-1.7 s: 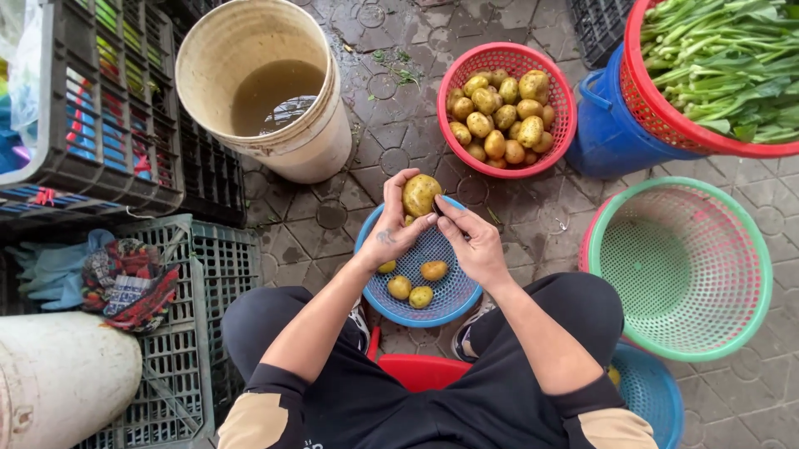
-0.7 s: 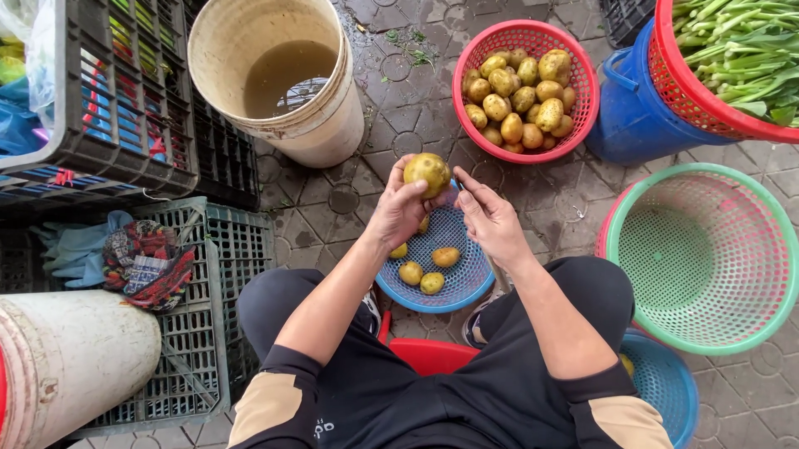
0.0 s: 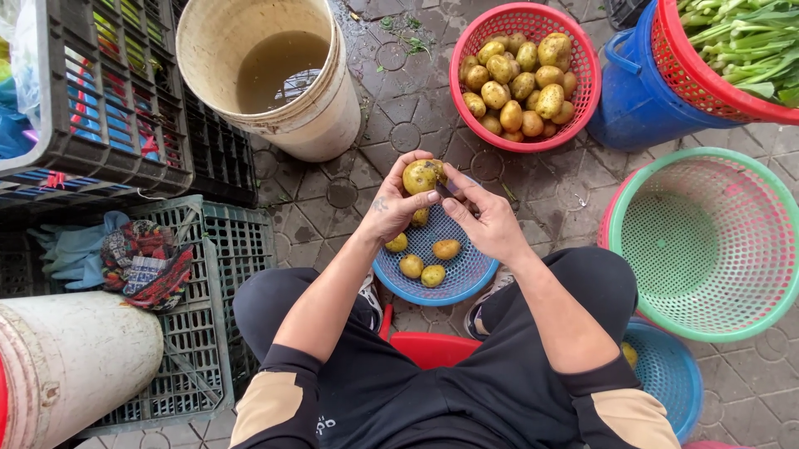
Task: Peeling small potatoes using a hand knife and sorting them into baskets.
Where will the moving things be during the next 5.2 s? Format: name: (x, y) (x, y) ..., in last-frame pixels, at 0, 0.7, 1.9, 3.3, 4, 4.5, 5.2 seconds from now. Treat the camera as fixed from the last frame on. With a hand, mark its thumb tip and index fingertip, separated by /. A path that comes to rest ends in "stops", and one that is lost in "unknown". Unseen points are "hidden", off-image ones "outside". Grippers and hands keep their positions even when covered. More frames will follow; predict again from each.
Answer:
small knife: (454, 200) (485, 231) (451, 202) (476, 192) (484, 210) (481, 201) (451, 199)
right hand: (445, 202)/(447, 165) (466, 180)/(466, 150) (444, 202)/(446, 166) (454, 184)/(456, 155) (462, 181)/(463, 152) (456, 185)/(457, 158) (437, 200)/(436, 173)

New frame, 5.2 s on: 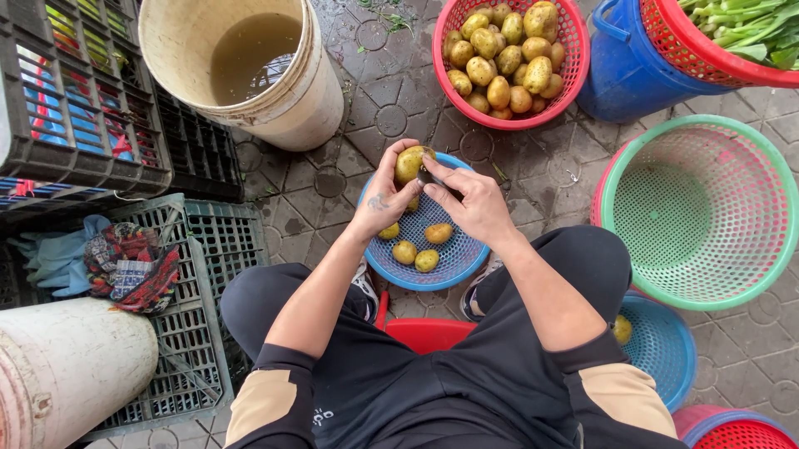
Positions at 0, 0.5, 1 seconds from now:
small knife: (437, 183) (483, 217) (446, 179)
right hand: (423, 186)/(420, 157) (465, 156)/(465, 127) (434, 181)/(433, 149)

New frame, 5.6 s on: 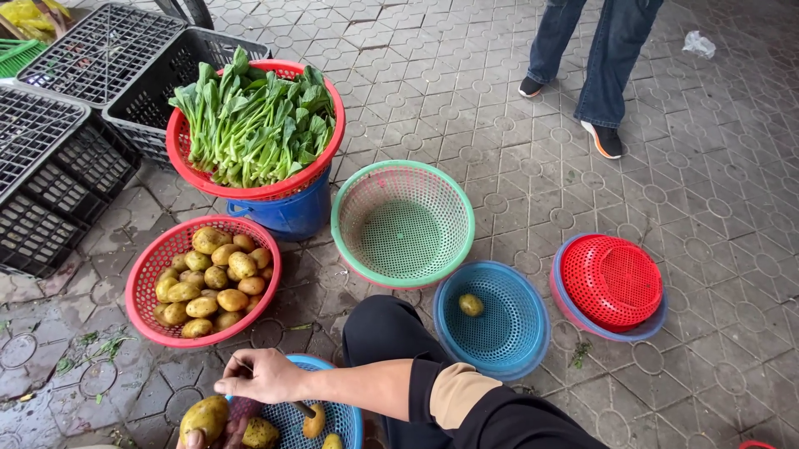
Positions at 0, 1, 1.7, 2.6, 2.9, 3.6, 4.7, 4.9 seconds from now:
small knife: (297, 403) (256, 408) (312, 396) (275, 396) (308, 423) (257, 386) (252, 427) (241, 428)
round yellow-green potato with dark spots: (204, 422) (213, 419) (276, 361) hidden hidden (168, 320) stops
large oblong blemished potato: (257, 433) (257, 433) (257, 433) (257, 433) (262, 429) outside outside outside
left hand: (196, 429)/(201, 418) (203, 433)/(204, 409) (201, 444)/(196, 427) outside outside (251, 447)/(195, 419) (250, 446)/(197, 432) (248, 446)/(195, 433)
right hand: (217, 387)/(228, 384) (208, 427)/(186, 407) (274, 349)/(284, 353) (270, 416)/(274, 401) (263, 437)/(274, 406) (244, 406)/(224, 393) (250, 444)/(214, 422) outside/(205, 434)

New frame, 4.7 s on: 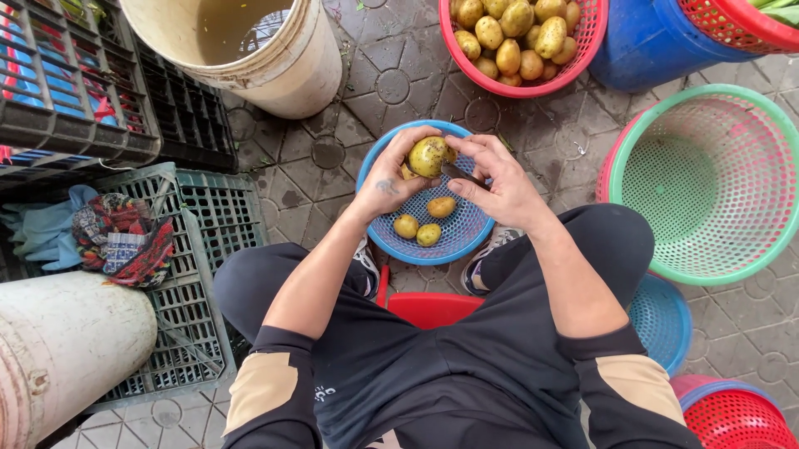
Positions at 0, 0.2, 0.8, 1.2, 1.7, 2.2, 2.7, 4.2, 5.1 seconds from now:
small knife: (467, 177) (466, 169) (457, 170) (465, 161) (457, 165) (477, 195) (467, 178) (479, 207) (482, 196)
large oblong blemished potato: (429, 156) (427, 155) (428, 151) (432, 151) (431, 148) (432, 150) (410, 153) (433, 155) (466, 146)
left hand: (444, 182)/(437, 129) (444, 181)/(436, 128) (445, 177)/(433, 124) (446, 177)/(433, 124) (430, 173)/(428, 127) (422, 155)/(440, 133) (406, 146)/(410, 120) (422, 164)/(422, 138) (464, 146)/(454, 125)
right hand: (454, 185)/(454, 139) (445, 174)/(447, 141) (439, 173)/(445, 135) (447, 164)/(463, 119) (441, 171)/(453, 127) (449, 156)/(447, 135) (443, 149)/(437, 141) (436, 160)/(449, 136) (492, 131)/(480, 143)

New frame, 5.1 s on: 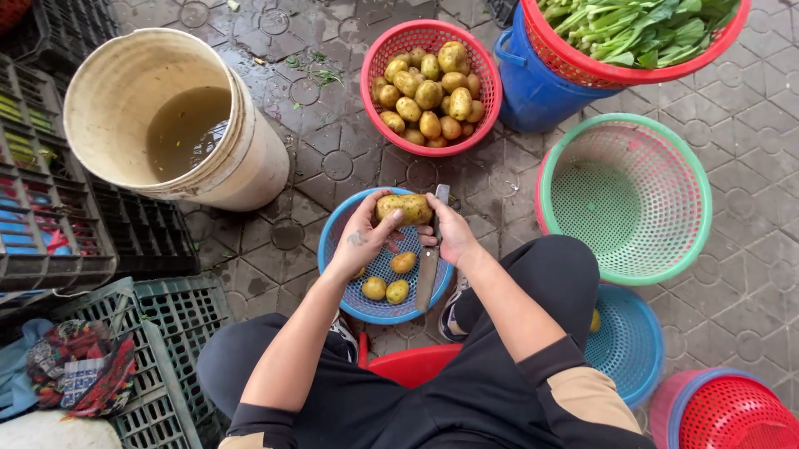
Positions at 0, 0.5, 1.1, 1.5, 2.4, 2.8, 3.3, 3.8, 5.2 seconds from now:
small knife: (432, 249) (431, 208) (389, 232) (404, 274) (430, 250) (430, 249) (434, 248) (422, 228) hidden
large oblong blemished potato: (404, 210) (435, 162) (453, 136) stops
golden-brown potato: hidden hidden (371, 245) (368, 250) (375, 226) (376, 220) (379, 225) (409, 177) hidden
left hand: (401, 211)/(390, 194) (373, 212)/(369, 194) (314, 212)/(308, 192) (322, 222)/(306, 195) (385, 251)/(364, 203) (343, 215)/(395, 234) (347, 217)/(396, 246) (391, 250)/(391, 248) (344, 238)/(336, 212)
right hand: (426, 192)/(419, 204) (457, 157)/(450, 168) (371, 242)/(387, 232) (363, 238)/(375, 254) (398, 211)/(397, 212) (401, 217)/(393, 204) (412, 208)/(403, 210) (415, 167)/(406, 185) (402, 278)/(399, 253)

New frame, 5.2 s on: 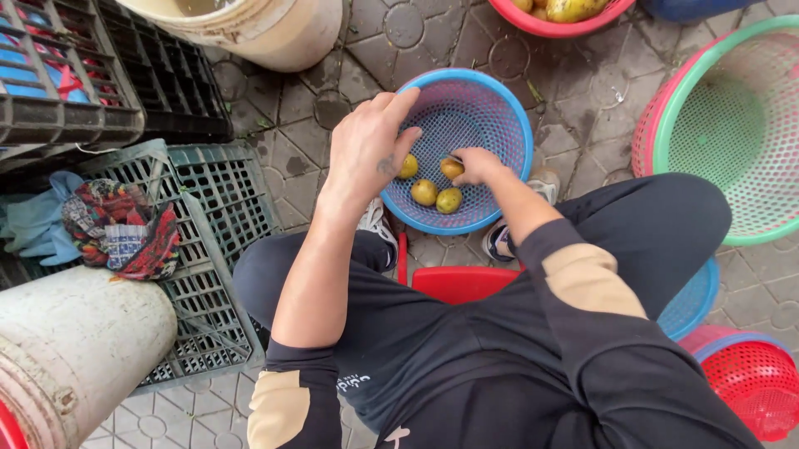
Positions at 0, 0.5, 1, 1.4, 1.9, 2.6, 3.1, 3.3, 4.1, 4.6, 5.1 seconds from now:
small knife: hidden (536, 165) (541, 168) (501, 130) (550, 179) (496, 131) (503, 124) (522, 179) (492, 140) (535, 166) (505, 175)
small orange-yellow oval potato: (452, 167) (477, 133) (467, 109) (462, 109) (466, 115) (459, 111) (457, 107) (462, 112) (440, 103) (446, 107) (460, 124)
left hand: (418, 133)/(414, 95) (492, 162)/(494, 102) (465, 128)/(452, 94) (452, 119)/(447, 99) (462, 131)/(450, 100) (471, 133)/(449, 91) (467, 129)/(442, 86) (471, 135)/(449, 91) (409, 92)/(450, 109) (419, 91)/(457, 110) (451, 115)/(455, 128)
right hand: (451, 182)/(452, 152) (475, 144)/(478, 114) (565, 82)/(502, 80) (487, 132)/(501, 78) (526, 99)/(535, 58) (483, 136)/(493, 88) (484, 127)/(496, 78) (497, 107)/(493, 82) (464, 140)/(472, 83) (507, 104)/(510, 66) (457, 123)/(459, 93)

